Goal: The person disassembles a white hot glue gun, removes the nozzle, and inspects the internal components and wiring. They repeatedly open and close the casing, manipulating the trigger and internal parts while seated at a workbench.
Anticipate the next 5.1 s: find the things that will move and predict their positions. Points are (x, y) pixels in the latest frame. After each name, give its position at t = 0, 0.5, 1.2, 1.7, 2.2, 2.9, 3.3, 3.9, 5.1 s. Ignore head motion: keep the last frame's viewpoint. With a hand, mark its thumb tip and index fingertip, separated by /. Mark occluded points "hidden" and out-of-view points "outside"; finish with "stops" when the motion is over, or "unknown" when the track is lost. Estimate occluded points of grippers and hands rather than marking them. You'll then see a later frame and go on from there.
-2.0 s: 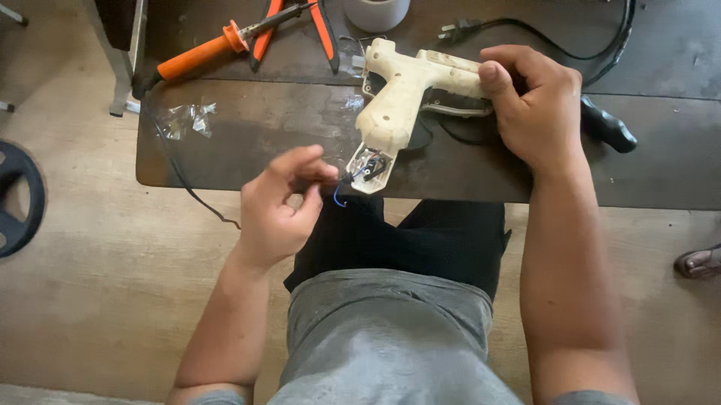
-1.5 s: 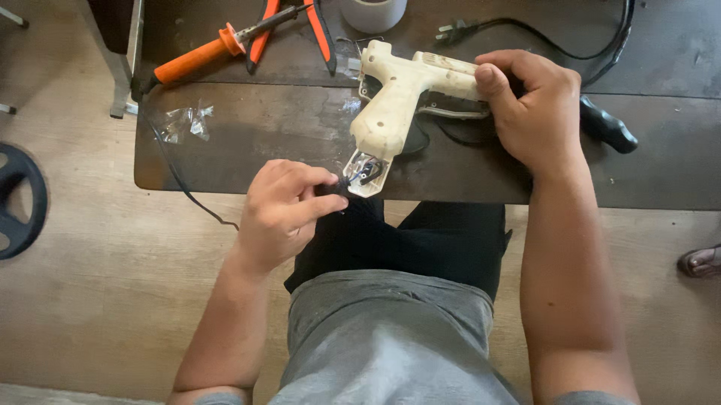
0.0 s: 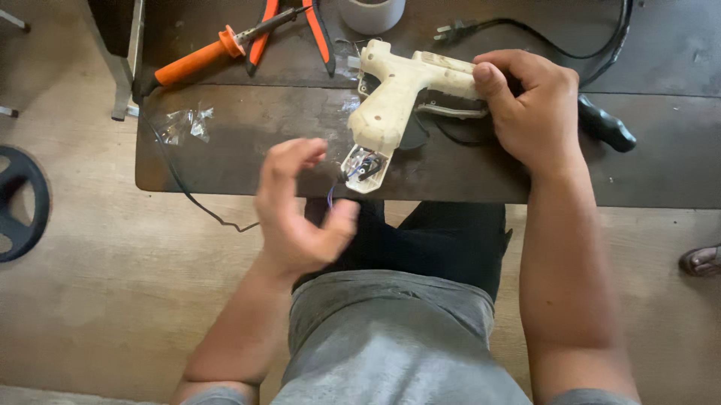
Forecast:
white hot glue gun: (401, 85) (397, 85) (396, 57) (389, 37) (381, 13) (397, 27) (402, 36) (408, 25) (403, 12)
left hand: (341, 199)/(317, 146) (370, 166)/(305, 102) (335, 127)/(302, 51) (343, 22)/outside (368, 42)/outside (398, 69)/outside (371, 66)/outside (391, 62)/outside (372, 39)/outside
right hand: (473, 64)/(482, 60) (470, 75)/(476, 60) (458, 104)/(478, 52) (478, 68)/(494, 3) outside (427, 72)/(449, 81) (458, 48)/(476, 68) (475, 36)/(455, 26) (456, 48)/(462, 65)

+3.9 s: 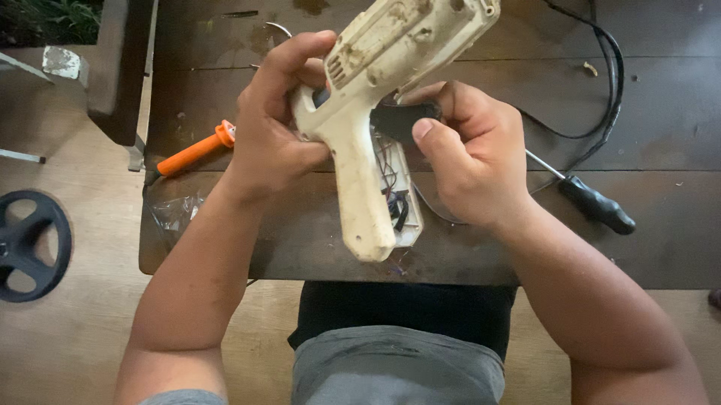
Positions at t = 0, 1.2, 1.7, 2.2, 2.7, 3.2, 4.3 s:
white hot glue gun: (358, 115) (350, 107) (346, 105) (353, 115) (371, 99) (412, 88) (420, 109)
left hand: (351, 142)/(325, 44) (322, 135)/(315, 20) (315, 132)/(312, 27) (322, 132)/(332, 43) (288, 128)/(342, 40) (367, 159)/(326, 83) (377, 179)/(328, 125)
right hand: (422, 123)/(403, 113) (405, 134)/(415, 147) (404, 119)/(401, 135) (431, 92)/(434, 31) (449, 60)/(425, 23) (455, 34)/(407, 39) (433, 56)/(387, 75)

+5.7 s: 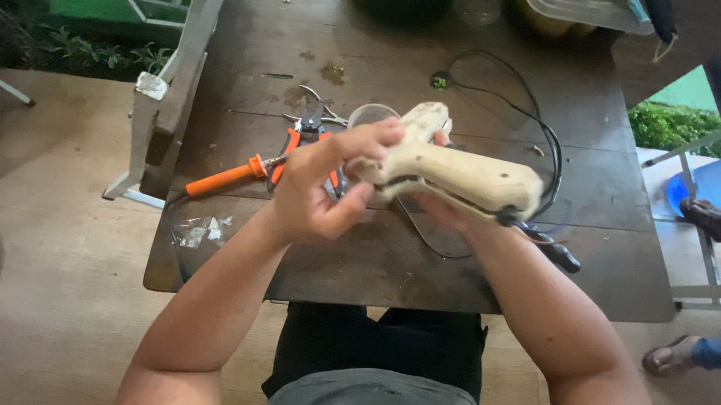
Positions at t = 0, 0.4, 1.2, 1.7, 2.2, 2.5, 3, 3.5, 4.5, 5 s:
white hot glue gun: (434, 163) (435, 144) (402, 148) (400, 146) (423, 150) (441, 152) (448, 161) (446, 164) (451, 147) (448, 157)
left hand: (366, 187)/(379, 154) (364, 158)/(378, 125) (361, 150)/(371, 122) (359, 153)/(366, 126) (373, 167)/(378, 134) (399, 193)/(398, 140) (403, 208)/(403, 163) (389, 210)/(391, 168) (371, 171)/(379, 149) (371, 183)/(379, 162)
right hand: (445, 131)/(403, 129) (463, 122)/(420, 120) (455, 145)/(456, 110) (451, 141)/(452, 107) (460, 138)/(441, 113) (462, 142)/(434, 130) (460, 143)/(426, 142) (458, 153)/(422, 145) (461, 148)/(430, 144) (466, 141)/(429, 141)

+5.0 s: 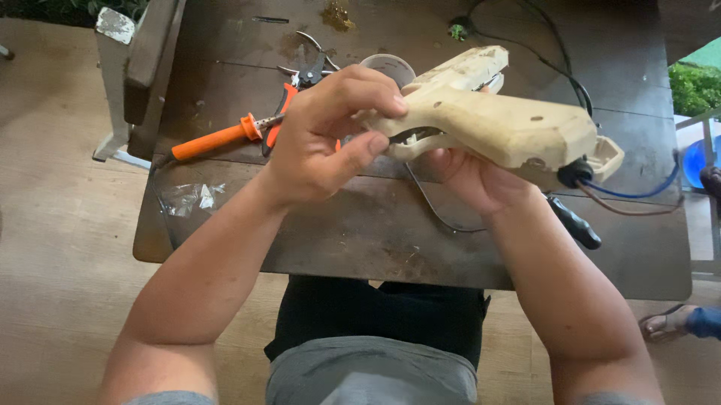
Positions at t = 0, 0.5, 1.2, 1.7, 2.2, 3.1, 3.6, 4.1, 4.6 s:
white hot glue gun: (473, 115) (477, 118) (476, 107) (469, 110) (445, 104) (433, 109) (430, 110) (445, 132) (450, 137)
left hand: (381, 145)/(392, 120) (384, 146)/(396, 116) (383, 129)/(391, 99) (375, 140)/(392, 106) (384, 127)/(378, 103) (381, 129)/(381, 109) (379, 129)/(379, 109) (391, 146)/(393, 124) (390, 152)/(393, 120)
right hand: (493, 96)/(449, 95) (489, 99)/(450, 97) (488, 119)/(462, 105) (490, 119)/(446, 101) (468, 127)/(444, 99) (475, 116)/(432, 115) (475, 113)/(431, 112) (478, 122)/(442, 114) (479, 132)/(451, 116)

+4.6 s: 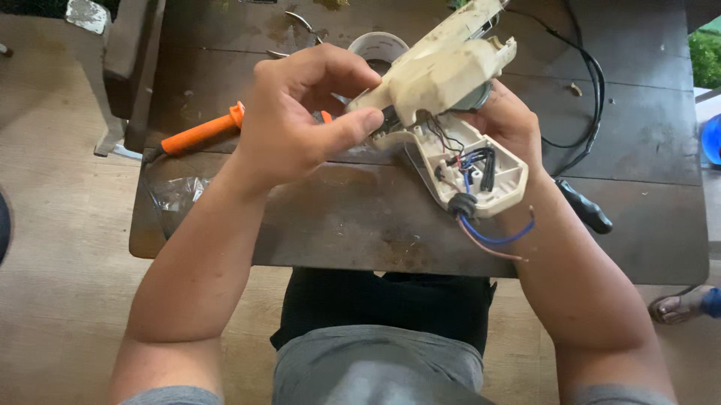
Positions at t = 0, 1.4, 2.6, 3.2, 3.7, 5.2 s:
white hot glue gun: (439, 99) (434, 100) (427, 134) (419, 146) (436, 149) (442, 114)
left hand: (374, 118)/(375, 83) (380, 126)/(385, 77) (385, 179)/(434, 116) (318, 182)/(326, 183) (374, 120)/(380, 43) (380, 98)/(374, 71)
right hand: (472, 93)/(442, 79) (480, 73)/(449, 47) (410, 142)/(413, 74) (400, 148)/(390, 85) (404, 134)/(399, 71) (516, 183)/(516, 135)

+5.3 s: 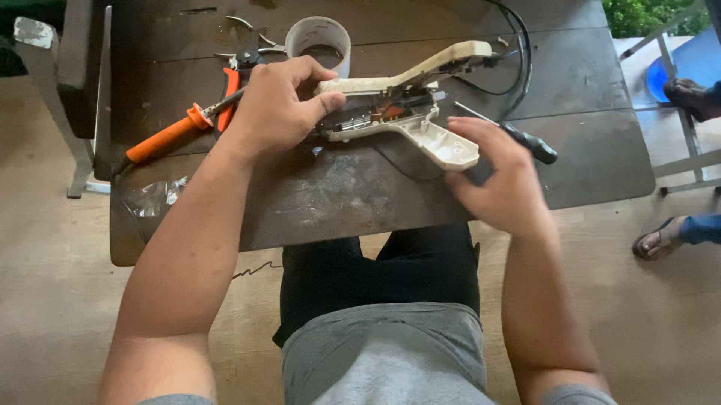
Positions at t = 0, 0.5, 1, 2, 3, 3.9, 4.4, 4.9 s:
white hot glue gun: (400, 104) (410, 128) (412, 118) (296, 178) (309, 154) stops
left hand: (340, 98)/(332, 75) (342, 136)/(345, 102) (372, 132)/(387, 83) (278, 208)/(274, 144) (283, 172)/(278, 142) (285, 164)/(273, 135) stops
right hand: (452, 169)/(453, 123) (461, 171)/(456, 155) (408, 181)/(437, 112) (326, 223)/(320, 197) (334, 199)/(332, 175) (293, 220)/(319, 182) (318, 196)/(324, 169) (322, 189)/(328, 169)

